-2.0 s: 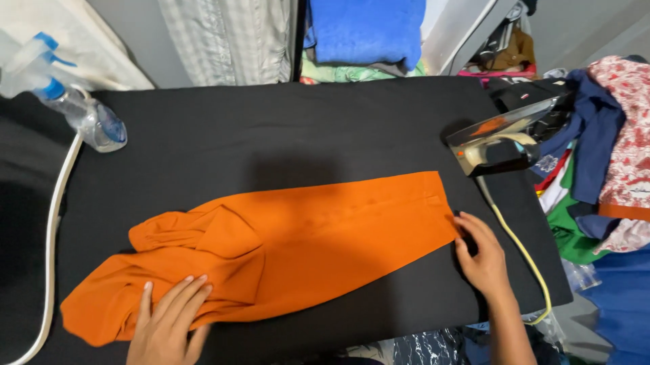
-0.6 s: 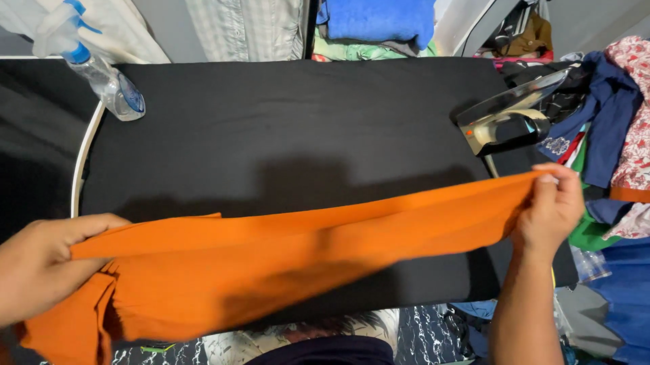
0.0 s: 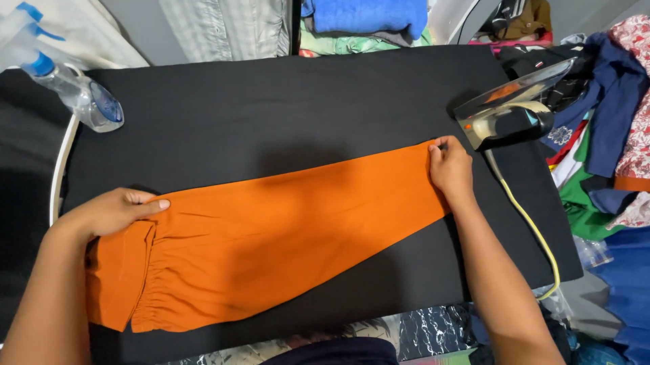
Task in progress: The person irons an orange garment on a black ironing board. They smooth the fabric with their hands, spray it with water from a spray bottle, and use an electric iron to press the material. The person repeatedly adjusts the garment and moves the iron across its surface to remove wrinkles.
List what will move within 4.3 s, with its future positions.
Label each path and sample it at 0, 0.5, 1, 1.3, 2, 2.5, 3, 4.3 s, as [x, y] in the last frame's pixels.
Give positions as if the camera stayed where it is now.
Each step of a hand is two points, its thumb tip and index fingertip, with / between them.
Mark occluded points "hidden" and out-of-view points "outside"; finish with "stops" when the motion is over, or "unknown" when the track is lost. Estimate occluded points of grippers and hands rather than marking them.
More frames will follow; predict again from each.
orange trousers: [274, 235] [286, 224] [293, 217] stops
electric iron: [508, 109] [508, 109] [508, 109] [514, 118] [465, 195] [456, 193] [453, 187] [450, 193]
left hand: [169, 204]/[169, 222] [251, 244]/[232, 200] [287, 264]/[263, 199] [345, 247]/[329, 192] [405, 230]/[391, 178] [411, 232]/[393, 175] [411, 232]/[393, 175] [386, 211]/[379, 169]
right hand: [435, 146]/[435, 149] [401, 202]/[420, 162] [451, 186]/[468, 158] [528, 146]/[550, 139] [469, 173]/[483, 177] [452, 154]/[474, 172] [447, 163]/[469, 170] [435, 179]/[456, 177]

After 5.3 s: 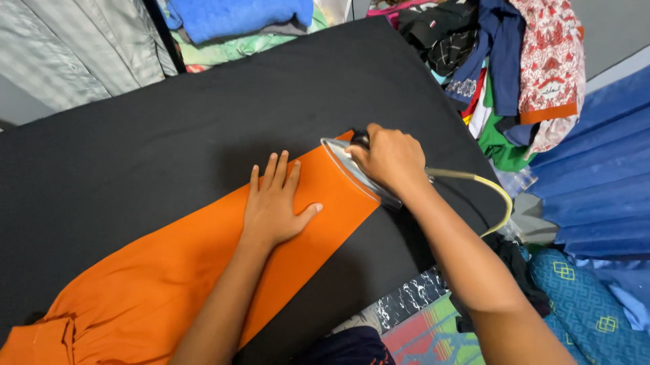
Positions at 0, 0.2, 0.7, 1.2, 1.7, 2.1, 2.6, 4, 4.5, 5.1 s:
electric iron: [366, 167] [367, 161] [364, 166] [354, 175] [354, 173] [347, 174] [336, 157] [328, 151] [323, 164] [312, 172]
left hand: [319, 207]/[297, 162] [345, 237]/[329, 190] [343, 254]/[326, 197] [310, 237]/[279, 185] [282, 254]/[254, 200] [269, 259]/[237, 205] [266, 258]/[233, 205] [262, 267]/[232, 211] [259, 267]/[229, 211] [244, 262]/[203, 213]
right hand: [348, 150]/[372, 146] [351, 144]/[372, 141] [346, 154]/[368, 147] [331, 168]/[349, 154] [333, 175]/[352, 158] [324, 181]/[346, 166] [311, 156]/[339, 145] [305, 153]/[330, 140] [304, 180]/[326, 160] [290, 189]/[311, 167]

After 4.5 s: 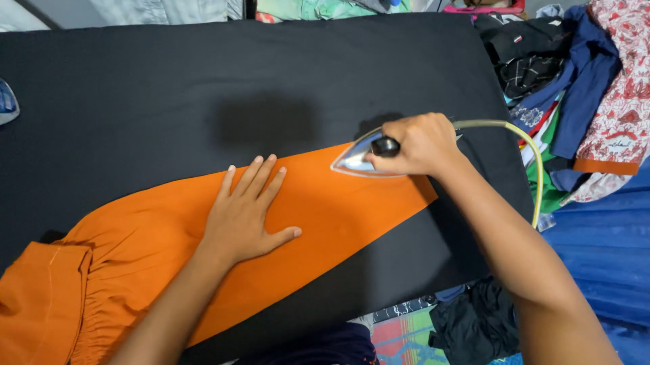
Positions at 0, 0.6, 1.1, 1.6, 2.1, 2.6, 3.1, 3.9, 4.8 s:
orange trousers: [244, 228] [244, 228] [244, 228] [244, 228] [244, 228] [244, 228] [244, 228] [248, 236] [244, 245]
electric iron: [391, 150] [377, 154] [364, 148] [350, 160] [336, 160] [328, 170] [325, 165] [284, 176] [240, 183]
left hand: [299, 232]/[284, 170] [287, 223]/[259, 164] [250, 235]/[211, 174] [242, 237]/[202, 177] [243, 235]/[203, 176] [245, 237]/[205, 177] [237, 236]/[185, 180] [101, 212]/[100, 222] [98, 231]/[79, 237]
right hand: [367, 160]/[394, 147] [351, 165]/[377, 149] [340, 158]/[368, 144] [326, 178]/[352, 160] [307, 174]/[335, 159] [295, 190]/[324, 171] [289, 168]/[320, 157] [252, 194]/[281, 175] [198, 200]/[230, 177]

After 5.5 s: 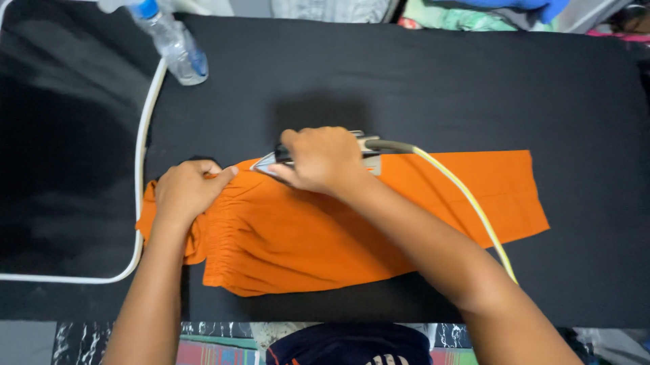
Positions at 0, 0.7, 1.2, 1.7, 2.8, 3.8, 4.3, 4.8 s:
orange trousers: [345, 220] [336, 221] [330, 210] stops
electric iron: [315, 159] [386, 168] [467, 178] [494, 220] [506, 224] [486, 221] [473, 219] [443, 218]
left hand: [235, 168]/[226, 183] [245, 163]/[228, 184] [284, 181]/[230, 134] [388, 266]/[380, 213] [386, 269]/[376, 214] [359, 260]/[361, 256] [331, 272]/[304, 225] [338, 276]/[307, 226]
right hand: [270, 170]/[296, 152] [349, 162]/[376, 152] [441, 172]/[476, 173] [463, 232]/[493, 226] [473, 229]/[500, 224] [464, 207]/[496, 212] [452, 204]/[483, 215] [412, 213]/[452, 223]

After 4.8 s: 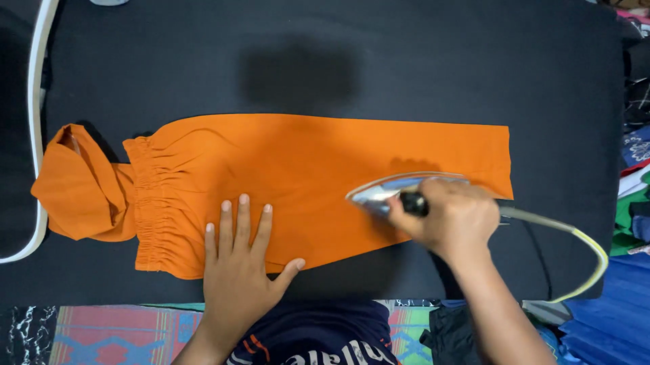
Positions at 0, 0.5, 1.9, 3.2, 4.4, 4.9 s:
electric iron: [421, 201] [391, 206] [345, 218] [333, 229] [481, 177] [517, 177]
left hand: [303, 261]/[268, 206] [303, 267]/[268, 209] [236, 274]/[237, 283] [242, 276]/[234, 276] [394, 220]/[370, 156] [428, 192]/[417, 121]
right hand: [388, 195]/[430, 207] [354, 210]/[397, 220] [304, 237]/[345, 234] [280, 250]/[323, 249] [467, 152]/[494, 154] [513, 145]/[538, 156]

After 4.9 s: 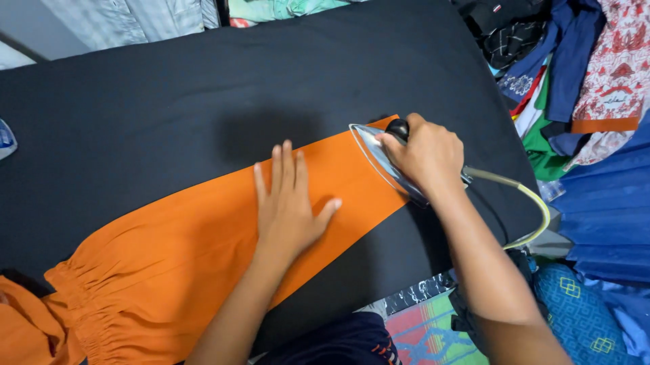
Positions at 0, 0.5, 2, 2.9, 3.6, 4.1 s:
electric iron: [401, 160] [413, 157] [505, 91] [496, 78] [483, 67] [481, 61]
left hand: [338, 206]/[298, 153] [335, 192]/[298, 146] [334, 191]/[298, 146] [332, 191]/[295, 146] [325, 183]/[288, 141] [323, 179]/[284, 138]
right hand: [383, 138]/[408, 137] [400, 137]/[425, 139] [554, 105]/[517, 110] [526, 89]/[522, 86] [504, 84]/[514, 78] [462, 124]/[456, 122]

